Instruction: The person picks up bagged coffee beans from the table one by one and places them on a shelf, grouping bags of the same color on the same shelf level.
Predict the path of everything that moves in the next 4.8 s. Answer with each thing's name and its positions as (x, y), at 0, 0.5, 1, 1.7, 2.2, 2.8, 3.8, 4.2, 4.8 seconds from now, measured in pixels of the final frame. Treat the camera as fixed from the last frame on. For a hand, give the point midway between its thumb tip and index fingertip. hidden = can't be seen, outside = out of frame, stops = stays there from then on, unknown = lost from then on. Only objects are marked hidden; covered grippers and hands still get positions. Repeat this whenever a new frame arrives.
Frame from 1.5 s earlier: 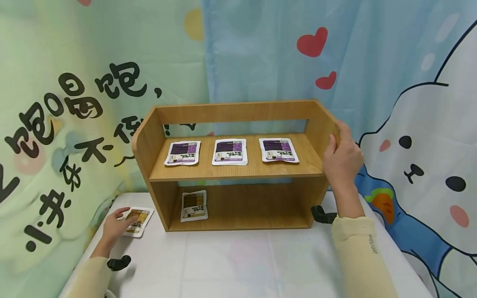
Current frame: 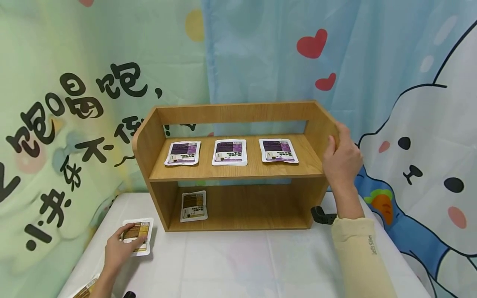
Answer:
yellow-brown and white coffee bag: (137, 237) (148, 249) (185, 243) (212, 221) (226, 210) (231, 202) stops
left hand: (162, 224) (173, 236) (208, 229) (233, 209) (246, 199) (250, 193) (250, 195) (249, 194) (234, 205)

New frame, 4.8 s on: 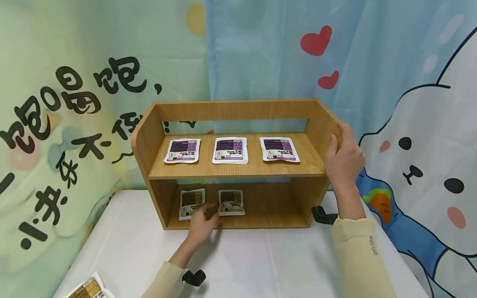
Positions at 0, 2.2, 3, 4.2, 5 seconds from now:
yellow-brown and white coffee bag: (91, 291) hidden (168, 252) (231, 211) (261, 203)

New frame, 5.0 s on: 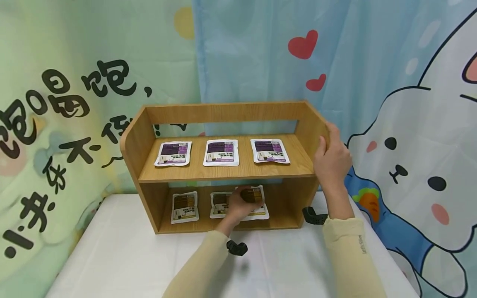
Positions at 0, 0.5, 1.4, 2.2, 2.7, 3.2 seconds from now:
yellow-brown and white coffee bag: (253, 204) (264, 202) (265, 206) stops
left hand: (271, 191) (281, 189) (282, 193) (279, 196) stops

